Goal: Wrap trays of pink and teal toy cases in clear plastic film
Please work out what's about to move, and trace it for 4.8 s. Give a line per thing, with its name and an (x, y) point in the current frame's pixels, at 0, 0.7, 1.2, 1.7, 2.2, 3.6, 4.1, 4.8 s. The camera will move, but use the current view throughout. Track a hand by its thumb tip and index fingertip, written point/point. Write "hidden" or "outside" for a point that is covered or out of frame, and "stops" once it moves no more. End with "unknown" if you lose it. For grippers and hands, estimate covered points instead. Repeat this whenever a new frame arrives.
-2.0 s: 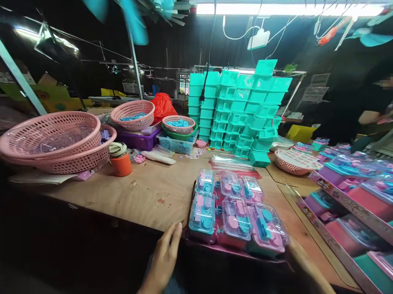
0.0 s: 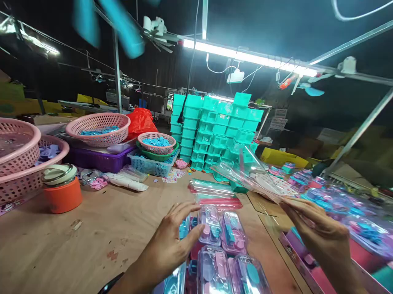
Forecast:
clear plastic film with red edge: (252, 178) outside outside outside outside hidden hidden outside
left hand: (202, 224)/(203, 210) (240, 248)/(232, 229) outside outside outside unknown

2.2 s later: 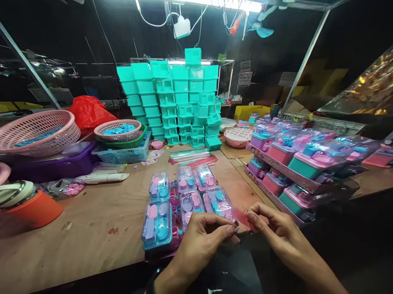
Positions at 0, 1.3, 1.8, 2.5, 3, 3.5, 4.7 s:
clear plastic film with red edge: (236, 233) hidden hidden (215, 226) (226, 243) (232, 240) (241, 250)
right hand: (242, 218)/(250, 230) (183, 120)/(184, 121) (167, 137)/(168, 132) (227, 224)/(221, 208) (235, 232)/(229, 219) (235, 230)/(233, 234) (254, 228)/(250, 224)

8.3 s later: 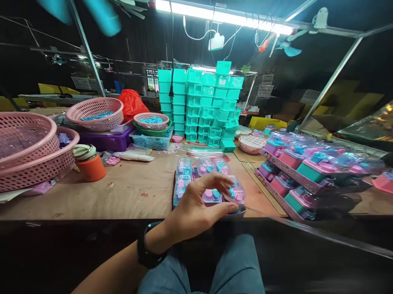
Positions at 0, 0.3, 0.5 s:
clear plastic film with red edge: (295, 225) (253, 174) (234, 164)
left hand: (237, 205)/(239, 188) (199, 175)/(197, 181) (184, 160)/(183, 169)

